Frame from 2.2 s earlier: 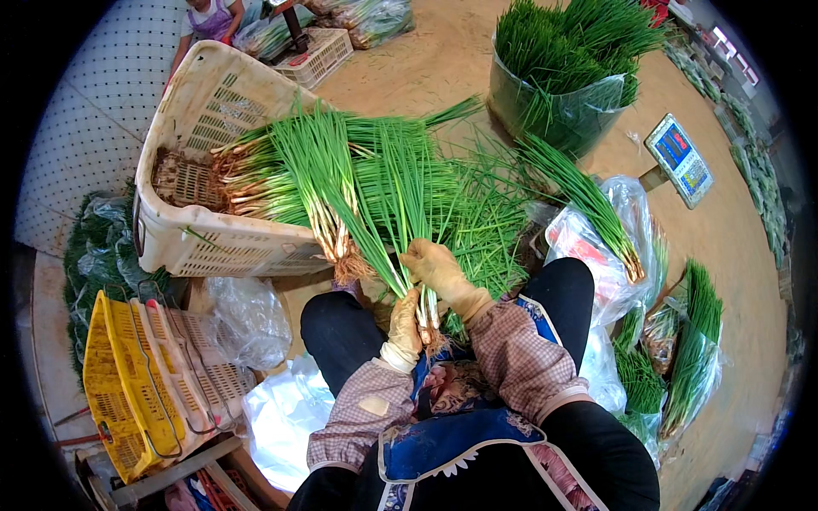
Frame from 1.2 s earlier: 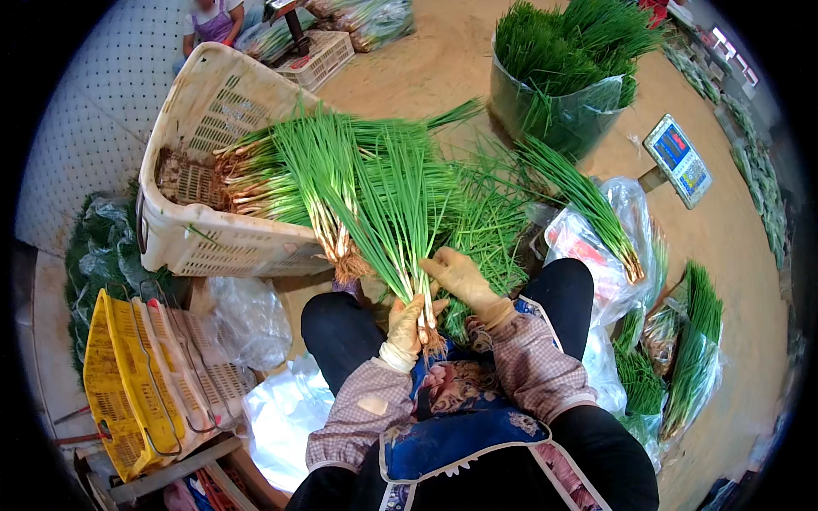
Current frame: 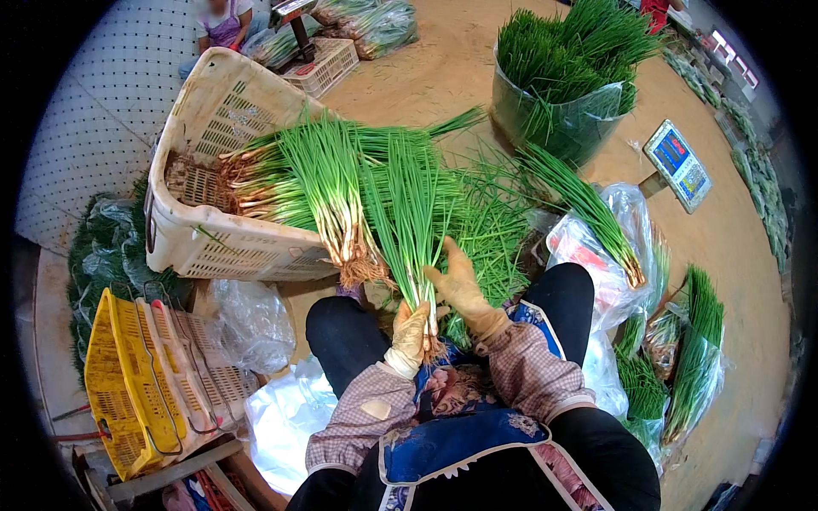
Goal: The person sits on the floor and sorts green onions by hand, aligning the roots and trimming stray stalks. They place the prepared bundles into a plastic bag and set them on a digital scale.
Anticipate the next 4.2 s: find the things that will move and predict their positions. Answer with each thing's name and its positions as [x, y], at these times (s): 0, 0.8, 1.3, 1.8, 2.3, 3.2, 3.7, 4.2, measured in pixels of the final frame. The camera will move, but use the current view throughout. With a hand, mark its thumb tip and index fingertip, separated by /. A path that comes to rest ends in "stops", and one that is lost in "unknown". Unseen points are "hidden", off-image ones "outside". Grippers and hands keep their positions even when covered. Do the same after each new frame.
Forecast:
small bunch of green onions: [410, 236] [448, 245] [458, 233] [458, 224] [450, 235] [464, 222] [452, 224] [452, 223]
left hand: [422, 304]/[425, 297] [448, 312]/[441, 287] [431, 306]/[423, 288] [421, 290]/[422, 276] [431, 158]/[429, 159] [452, 181]/[446, 189] [458, 156]/[457, 141] [463, 163]/[462, 170]
right hand: [424, 270]/[441, 240] [433, 278]/[432, 274] [445, 277]/[438, 260] [448, 278]/[439, 268] [442, 291]/[436, 282] [455, 282]/[453, 275] [456, 285]/[451, 274] [454, 286]/[449, 261]

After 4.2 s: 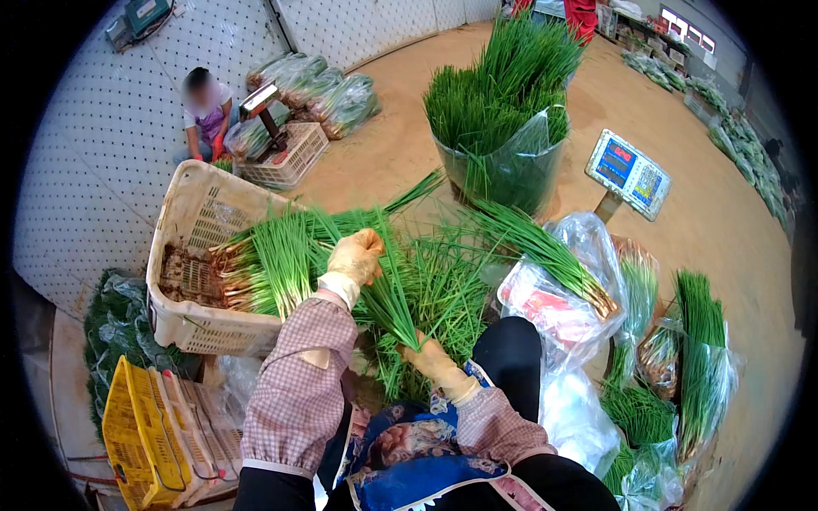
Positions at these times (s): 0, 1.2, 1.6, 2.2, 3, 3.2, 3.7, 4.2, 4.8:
small bunch of green onions: [386, 296] [406, 240] [543, 253] [525, 256] stops
thick bunch of green onions: [286, 268] [286, 268] [286, 268] [286, 268] [279, 270] [274, 259] [320, 301] [335, 307] [332, 307]
left hand: [378, 244]/[379, 251] [316, 223]/[325, 226] [358, 339]/[365, 338] [389, 382]/[388, 373] [405, 371]/[408, 364] [403, 362]/[407, 355] [351, 345]/[378, 338] [365, 364]/[379, 349] [357, 360]/[377, 349]
right hand: [402, 351]/[397, 329] [443, 268]/[440, 252] [568, 291]/[576, 265] [443, 287]/[443, 262] [308, 319]/[303, 288] [304, 285]/[306, 264] [365, 382]/[345, 345] [367, 321]/[375, 321] [409, 288]/[414, 287]

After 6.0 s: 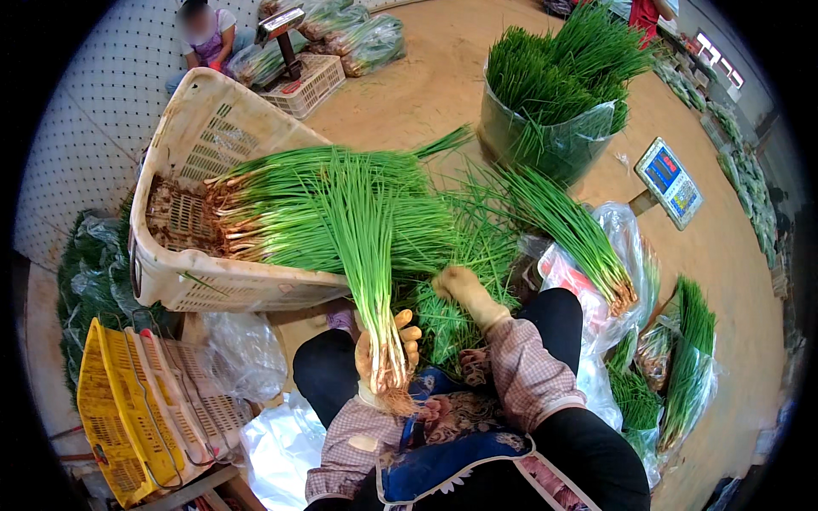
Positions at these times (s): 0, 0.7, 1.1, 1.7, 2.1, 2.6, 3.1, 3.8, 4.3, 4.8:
thick bunch of green onions: [367, 268] [351, 258] [342, 267] [340, 260] [344, 262] [355, 266] [358, 274] [356, 277] [354, 278] [349, 268]
left hand: [366, 329]/[409, 316] [401, 332]/[390, 311] [397, 331]/[404, 312] [385, 320]/[408, 308] [391, 323]/[400, 309] [380, 322]/[398, 308] [356, 323]/[388, 302] [397, 330]/[400, 321] [399, 333]/[399, 322] [400, 326]/[395, 310]
right hand: [434, 284]/[436, 285] [383, 318]/[384, 287] [389, 324]/[373, 300] [365, 298]/[371, 290] [360, 300]/[370, 291] [397, 285]/[391, 293] [395, 315]/[391, 292] [386, 297]/[396, 295] [385, 300]/[395, 301] [381, 311]/[385, 301]

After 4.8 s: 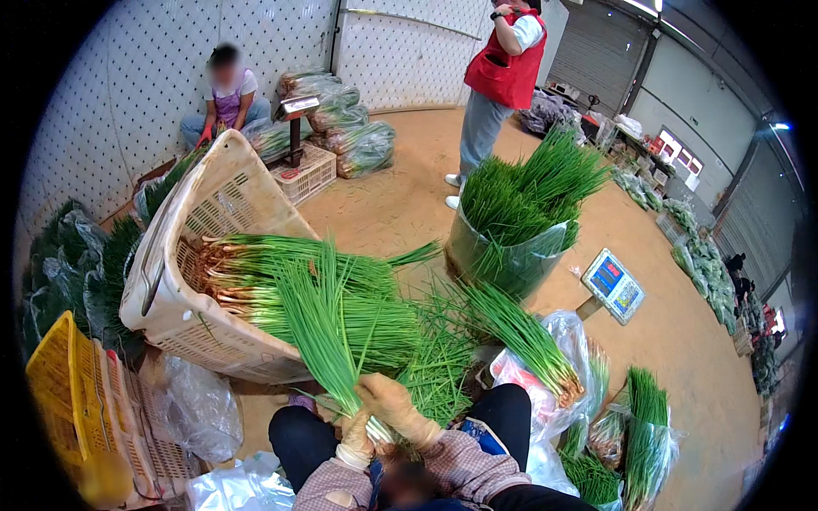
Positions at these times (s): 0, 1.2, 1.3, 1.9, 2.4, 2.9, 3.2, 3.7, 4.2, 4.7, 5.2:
left hand: [371, 407]/[367, 394] [363, 402]/[371, 390] [361, 402]/[372, 389] [355, 404]/[365, 395] [352, 403]/[362, 394] [352, 401]/[360, 393] [351, 402]/[363, 391] [358, 403]/[364, 392] [359, 400]/[369, 394] [365, 404]/[371, 396] [358, 402]/[373, 395]
right hand: [358, 390]/[362, 383] [428, 358]/[423, 357] [443, 363]/[440, 360] [354, 388]/[355, 384] [342, 375]/[348, 374] [348, 361]/[352, 368] [363, 352]/[361, 358] [365, 359]/[360, 367] [393, 371]/[387, 382] [418, 365]/[411, 375] [397, 395]/[400, 388]

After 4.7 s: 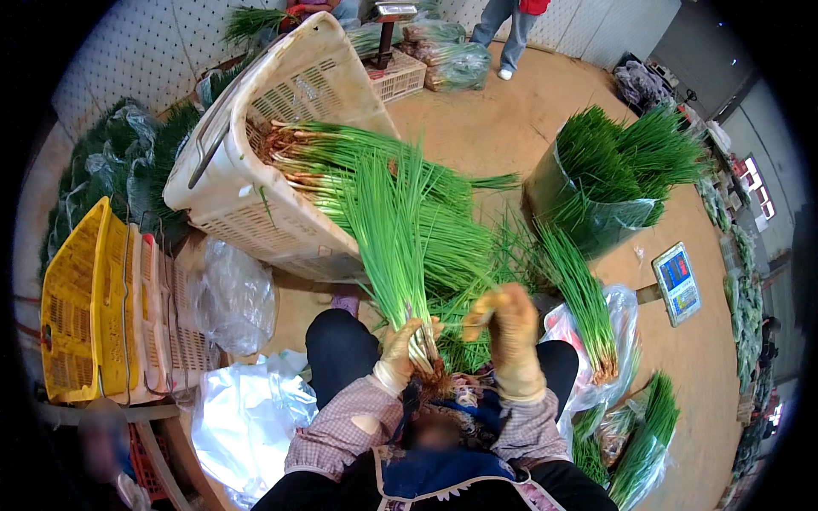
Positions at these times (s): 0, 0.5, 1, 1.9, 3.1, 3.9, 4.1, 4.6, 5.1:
thick bunch of green onions: [396, 262] [396, 264] [403, 267] [395, 272] [409, 269] [414, 260] [414, 258] [418, 237] [416, 239]
right hand: [503, 294]/[489, 302] [455, 319]/[458, 312] [438, 307]/[441, 313] [433, 309]/[437, 300] [457, 284]/[466, 276] [415, 294]/[420, 290] [400, 284]/[413, 278] [391, 269]/[400, 263] [392, 268]/[405, 261]

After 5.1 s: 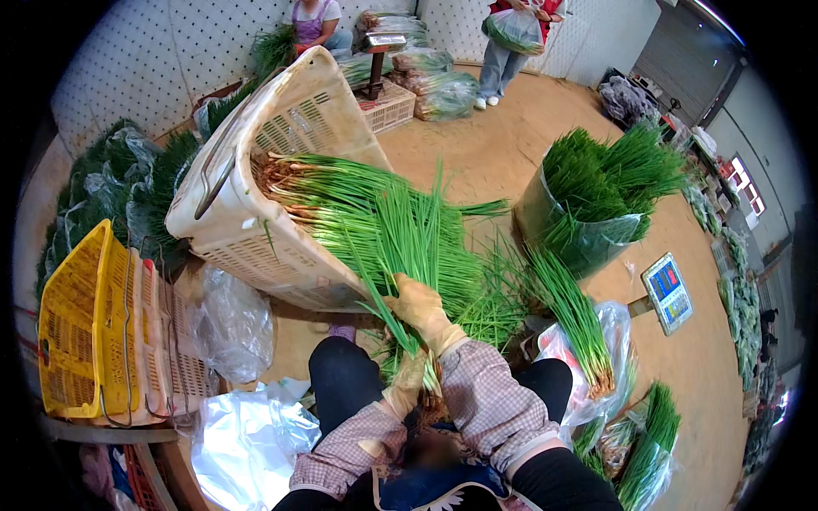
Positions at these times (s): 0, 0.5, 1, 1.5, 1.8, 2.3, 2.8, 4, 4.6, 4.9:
thick bunch of green onions: [412, 268] [413, 286] [413, 291] [412, 292] [409, 292] [413, 293] [418, 290] [411, 294] [408, 293] [407, 285]
left hand: [424, 349]/[429, 345] [428, 349]/[428, 341] [428, 348]/[429, 338] [427, 344]/[425, 333] [413, 339]/[431, 337] [422, 356]/[420, 340] [409, 347]/[428, 340] [405, 346]/[423, 338] [410, 349]/[428, 339] [421, 351]/[423, 344]
right hand: [389, 296]/[401, 289] [408, 280]/[403, 283] [388, 341]/[382, 330] [408, 350]/[393, 354] [504, 306]/[492, 302] [431, 330]/[430, 320] [445, 328]/[437, 322] [441, 323]/[439, 309] [429, 318]/[432, 324] [420, 325]/[427, 325]

